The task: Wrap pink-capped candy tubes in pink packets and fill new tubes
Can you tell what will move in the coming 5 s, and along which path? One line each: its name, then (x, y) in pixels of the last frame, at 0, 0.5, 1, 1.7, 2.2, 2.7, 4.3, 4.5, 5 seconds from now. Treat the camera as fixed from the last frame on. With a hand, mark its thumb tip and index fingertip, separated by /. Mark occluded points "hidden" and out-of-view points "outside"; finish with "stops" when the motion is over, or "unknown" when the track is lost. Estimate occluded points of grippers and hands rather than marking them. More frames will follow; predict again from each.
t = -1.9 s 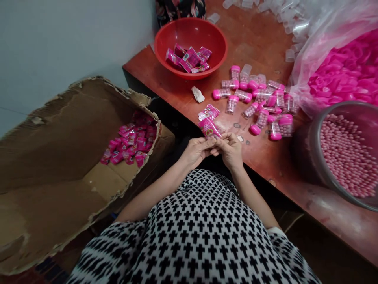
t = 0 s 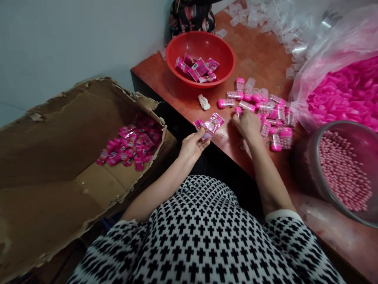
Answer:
pink printed packet: (203, 130) (206, 128) (212, 125) (219, 125) (221, 127) (219, 132) hidden hidden hidden
pink-capped candy tube: (239, 114) (220, 140) (222, 140) (224, 139) (224, 137) (221, 135) hidden hidden hidden
pink printed packet: hidden hidden hidden hidden hidden hidden (224, 139) (219, 136) (218, 130)
pink-capped candy tube: (265, 129) (265, 129) (265, 129) (265, 129) (265, 129) (265, 129) (265, 129) (265, 129) (247, 132)
left hand: (205, 128)/(203, 133) (208, 125)/(208, 129) (217, 125)/(215, 131) (227, 133)/(222, 137) (229, 133)/(225, 139) (228, 139)/(221, 147) (226, 139)/(221, 141) (222, 135)/(217, 139) (221, 130)/(218, 134)
right hand: (234, 117)/(239, 117) (223, 143)/(221, 143) unknown

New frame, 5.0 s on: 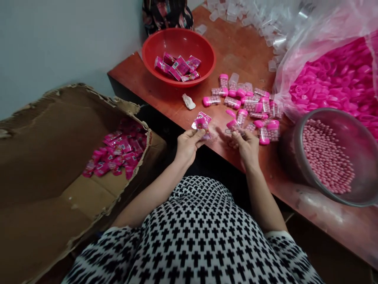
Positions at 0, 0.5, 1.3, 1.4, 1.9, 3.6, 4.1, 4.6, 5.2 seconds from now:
pink printed packet: (203, 129) (226, 143) (223, 149) (221, 148) (211, 134) (213, 127) (217, 127) (216, 127) (212, 132)
pink-capped candy tube: (233, 129) (223, 139) (220, 146) (218, 143) (230, 139) hidden (218, 145) (218, 141) (213, 139)
left hand: (206, 129)/(204, 133) (223, 147)/(224, 148) (220, 150)/(220, 154) (219, 148)/(219, 152) (210, 136)/(211, 139) (219, 134)/(216, 138) (222, 136)/(219, 140) (223, 137)/(219, 142) (222, 140)/(216, 147)
right hand: (234, 132)/(233, 133) (238, 134)/(224, 131) (230, 134)/(217, 130) (232, 139)/(220, 133) (227, 143)/(228, 140) unknown

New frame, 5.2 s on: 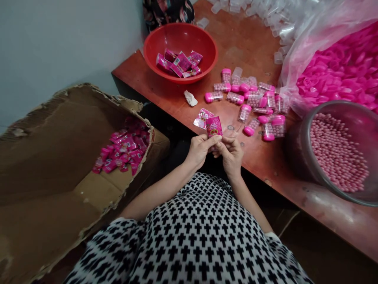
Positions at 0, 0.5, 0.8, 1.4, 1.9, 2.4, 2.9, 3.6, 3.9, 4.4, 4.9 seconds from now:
pink printed packet: (214, 128) (208, 130) (119, 126) hidden hidden hidden hidden hidden hidden hidden hidden
pink-capped candy tube: (214, 135) (208, 132) (119, 126) hidden hidden hidden hidden hidden hidden hidden hidden
pink printed packet: hidden hidden (204, 117) (207, 118) (214, 138) (203, 132) (208, 128) (216, 124) (219, 125) (212, 129) hidden
pink-capped candy tube: (251, 127) (251, 127) (251, 127) (251, 127) (251, 127) (246, 135) (216, 143) (219, 140) (220, 138) (213, 132) hidden
left hand: (223, 137)/(217, 143) (215, 137)/(214, 141) (143, 125)/(159, 114) (205, 124)/(207, 120) (215, 136)/(213, 139) (204, 125)/(203, 129) (207, 123)/(208, 129) (222, 133)/(218, 136) (224, 136)/(220, 143) (219, 140)/(216, 146) (201, 122)/(199, 114)
right hand: (218, 142)/(221, 141) (210, 143)/(218, 139) (216, 137)/(220, 136) (213, 124)/(217, 121) (236, 130)/(231, 125) (244, 139)/(250, 134) (211, 148)/(213, 150) (214, 146)/(217, 148) (217, 142)/(216, 145) (217, 140)/(221, 141) (221, 134)/(222, 140)

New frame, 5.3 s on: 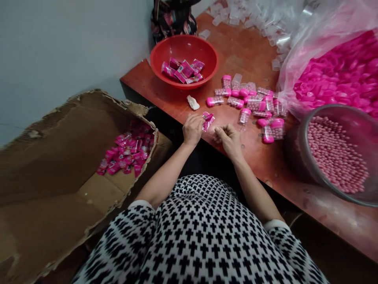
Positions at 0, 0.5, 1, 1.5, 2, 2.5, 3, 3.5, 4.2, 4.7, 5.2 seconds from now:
pink printed packet: (208, 121) (212, 131) (211, 131) (201, 127) (196, 129) (202, 127) (205, 126) (213, 124) (211, 130) hidden hidden
pink-capped candy tube: (245, 117) (245, 117) (244, 113) (219, 118) (215, 141) (215, 142) (216, 141) (216, 139) (212, 133) hidden hidden
right hand: (216, 126)/(218, 131) (216, 130)/(219, 125) (239, 114)/(249, 113) (213, 123)/(219, 123) (211, 143)/(212, 142) (211, 144)/(212, 147) (213, 143)/(214, 145) (212, 143)/(213, 147) (217, 140)/(221, 140) (222, 135)/(223, 140) (225, 135)/(226, 140)

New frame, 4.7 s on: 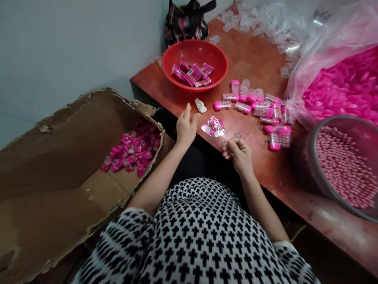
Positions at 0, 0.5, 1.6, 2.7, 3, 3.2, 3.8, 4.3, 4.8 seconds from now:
pink printed packet: (218, 128) (218, 128) (225, 139) (213, 135) (218, 134) (220, 132) (224, 128) stops
pink-capped candy tube: (284, 136) (284, 136) (284, 136) (242, 144) (228, 147) (227, 144) (228, 144) (227, 145) (225, 146)
left hand: (200, 114)/(193, 105) (216, 120)/(213, 110) (229, 140)/(226, 142) (213, 128)/(214, 133) (217, 128)/(218, 133) (221, 127)/(220, 132) (233, 136)/(226, 143) (231, 138)/(226, 144) (230, 139)/(227, 145)
right hand: (230, 140)/(229, 146) (232, 140)/(232, 145) (231, 136)/(231, 134) (249, 144)/(243, 141) (232, 148)/(229, 146) (232, 146)/(228, 144) (232, 145)/(231, 144) (231, 146)/(233, 144) (229, 147)/(229, 145)

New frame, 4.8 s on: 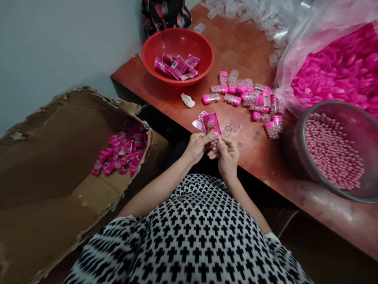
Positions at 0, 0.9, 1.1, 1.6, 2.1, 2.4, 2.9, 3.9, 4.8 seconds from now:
pink printed packet: (211, 125) (206, 131) (195, 131) (177, 129) (169, 138) (95, 147) hidden hidden hidden
pink-capped candy tube: (214, 140) (206, 135) (195, 134) (171, 133) (160, 142) (73, 152) hidden hidden hidden
pink printed packet: (205, 118) (205, 118) (205, 118) (205, 118) (205, 118) (205, 118) (205, 119) (206, 132) (204, 130)
pink-capped candy tube: (270, 130) (270, 130) (270, 130) (270, 130) (270, 130) (270, 130) (270, 130) (270, 126) (223, 140)
pink-capped candy tube: (278, 123) (278, 123) (278, 123) (278, 123) (278, 123) (278, 123) (278, 123) (277, 122) (241, 135)
left hand: (218, 133)/(216, 139) (215, 137)/(212, 144) (205, 142)/(206, 142) (187, 138)/(189, 142) (178, 143)/(184, 147) (136, 134)/(158, 122) (201, 123)/(203, 119) (210, 132)/(206, 135) (202, 125)/(200, 129)
right hand: (219, 141)/(220, 139) (215, 144)/(218, 141) (203, 142)/(208, 143) (190, 143)/(193, 132) (182, 147)/(182, 138) (189, 142)/(189, 132) (210, 128)/(210, 127) (266, 126)/(270, 125) (224, 141)/(224, 140)

